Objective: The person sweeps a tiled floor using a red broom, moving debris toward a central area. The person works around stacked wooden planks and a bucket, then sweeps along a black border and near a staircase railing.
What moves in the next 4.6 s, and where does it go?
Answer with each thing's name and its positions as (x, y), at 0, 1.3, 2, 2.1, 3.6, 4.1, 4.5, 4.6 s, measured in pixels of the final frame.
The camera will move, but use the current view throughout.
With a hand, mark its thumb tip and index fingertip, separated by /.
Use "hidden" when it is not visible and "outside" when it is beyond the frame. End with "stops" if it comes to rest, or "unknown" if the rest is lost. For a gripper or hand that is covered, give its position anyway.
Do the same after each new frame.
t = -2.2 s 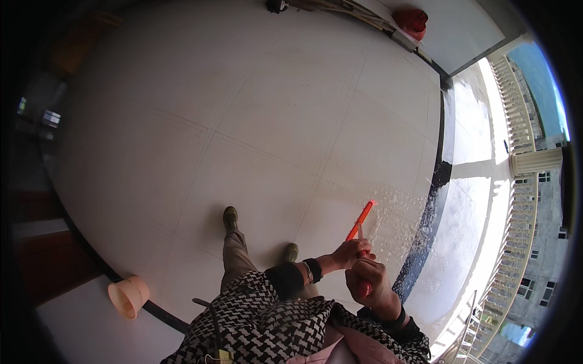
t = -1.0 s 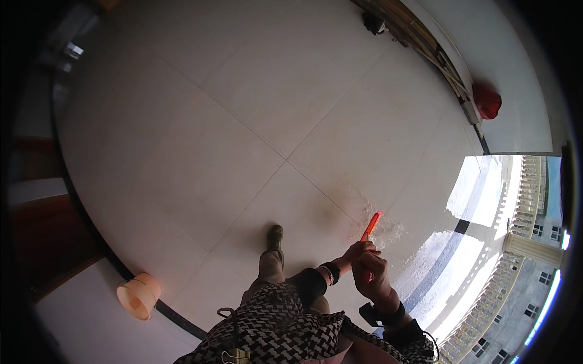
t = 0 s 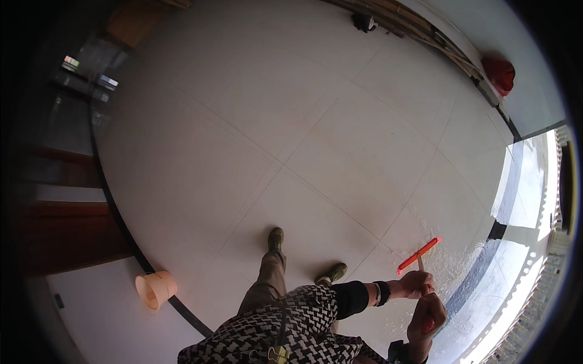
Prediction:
red broom: (421, 265) (364, 130) (446, 148) (441, 143) (500, 146) (514, 156) (515, 229) (517, 240)
left hand: (428, 288)/(423, 288) (385, 169)/(374, 169) (454, 198)/(445, 194) (449, 188)/(440, 185) (493, 175)/(489, 173) (504, 183)/(502, 177) (500, 245)/(497, 242) (504, 251)/(501, 248)
right hand: (424, 300)/(421, 308) (402, 199)/(405, 200) (467, 152)/(476, 150) (468, 154)/(477, 151) (520, 158)/(520, 157) (533, 175)/(537, 179) (525, 226)/(526, 229) (522, 232)/(524, 234)

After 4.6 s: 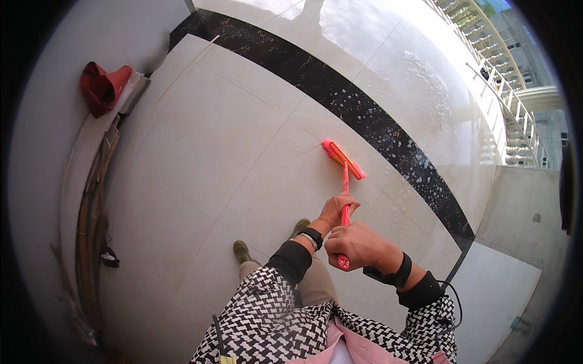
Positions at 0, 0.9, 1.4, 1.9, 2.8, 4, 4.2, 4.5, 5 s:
red broom: (346, 187) (367, 87) (379, 197) (417, 169) (421, 157) (402, 246) (391, 261) (457, 205) (416, 285)
left hand: (357, 205)/(349, 206) (373, 115)/(364, 116) (372, 223)/(372, 217) (440, 146)/(430, 145) (449, 113)/(439, 108) (426, 199)/(427, 201) (420, 230)/(420, 228) (471, 205)/(475, 198) (446, 265)/(448, 260)
right hand: (333, 259)/(340, 256) (356, 125)/(361, 123) (378, 208)/(370, 201) (391, 154)/(393, 154) (380, 157)/(383, 157) (382, 224)/(383, 222) (377, 238)/(377, 237) (451, 181)/(450, 180) (409, 261)/(411, 258)

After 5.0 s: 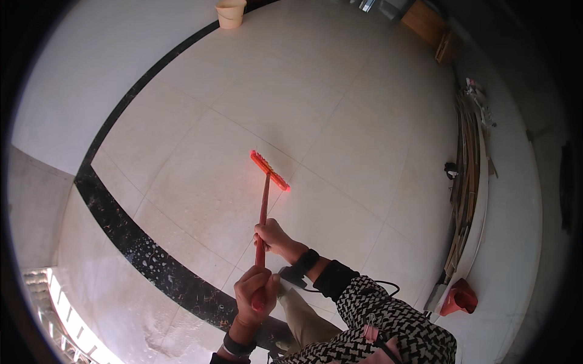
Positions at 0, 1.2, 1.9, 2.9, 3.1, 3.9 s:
red broom: (264, 209) (263, 297) outside (277, 298) (277, 237) (167, 236)
left hand: (273, 275)/(270, 282) (276, 353)/(274, 355) outside (351, 343)/(341, 348) (298, 301)/(294, 306) (208, 296)/(195, 296)
right hand: (255, 230)/(256, 234) (262, 305)/(265, 310) outside (278, 301)/(278, 303) (272, 248)/(272, 250) (179, 259)/(179, 258)

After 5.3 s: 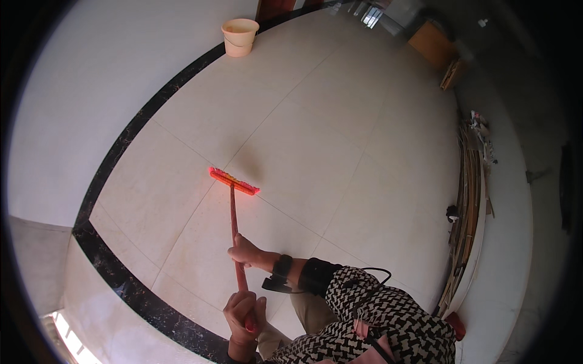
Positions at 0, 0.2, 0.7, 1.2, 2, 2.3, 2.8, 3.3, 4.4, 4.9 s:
red broom: (234, 224) (200, 242) outside (196, 361) (143, 321) (124, 336) (88, 320) (80, 322) (55, 233) (45, 222)
left hand: (263, 300)/(257, 305) (206, 303)/(207, 309) outside outside outside outside (97, 352)/(96, 356) (77, 333)/(78, 337) (44, 257)/(46, 260) (33, 244)/(33, 247)
right hand: (231, 251)/(235, 243) (198, 266)/(201, 256) outside (214, 363)/(215, 361) (165, 317)/(166, 319) (143, 343)/(145, 345) (107, 325)/(109, 326) (94, 334)/(97, 336) (65, 250)/(70, 241) (59, 234)/(60, 234)

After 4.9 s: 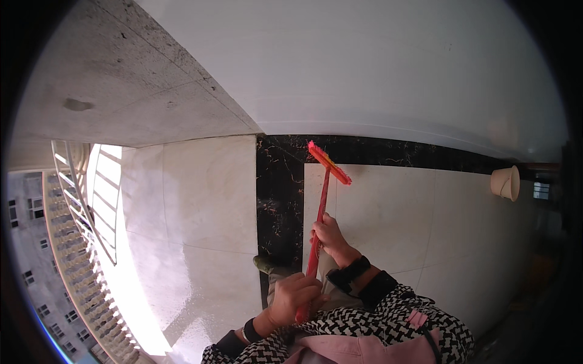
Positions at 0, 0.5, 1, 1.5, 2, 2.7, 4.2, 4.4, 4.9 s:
red broom: (322, 208) (180, 266) (222, 257) (158, 291) (161, 229) (153, 200) (86, 234) (90, 202) (81, 188)
left hand: (326, 296)/(316, 295) (221, 291)/(212, 296) (207, 316)/(201, 316) (178, 325)/(170, 329) (156, 265)/(157, 269) (131, 234)/(131, 238) (80, 253)/(79, 253) (79, 229)/(79, 228) (71, 193)/(72, 196)
right hand: (314, 225)/(313, 222) (190, 273)/(191, 277) (236, 265)/(235, 269) (174, 295)/(176, 297) (183, 227)/(183, 231) (180, 202)/(178, 204) (99, 238)/(100, 239) (107, 202)/(105, 204) (94, 190)/(94, 192)

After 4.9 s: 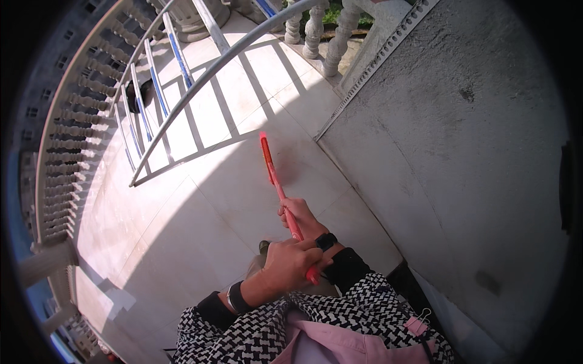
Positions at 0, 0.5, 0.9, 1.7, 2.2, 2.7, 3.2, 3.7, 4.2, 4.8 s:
red broom: (281, 196) (233, 138) (251, 93) (276, 45) (181, 109) (168, 148) (135, 201) (118, 221) (140, 158) (111, 240)
left hand: (324, 265)/(312, 264) (239, 177)/(227, 181) (242, 138)/(235, 138) (268, 45)/(260, 49) (214, 95)/(204, 98) (146, 182)/(142, 188) (124, 244)/(119, 246) (132, 237)/(128, 237) (129, 174)/(130, 181) (102, 236)/(106, 245)
right hand: (283, 203)/(282, 208) (241, 152)/(240, 157) (259, 113)/(258, 116) (278, 73)/(278, 75) (193, 131)/(195, 134) (182, 171)/(183, 172) (154, 213)/(155, 216) (135, 226)/(137, 229) (157, 162)/(160, 163) (124, 230)/(125, 229)

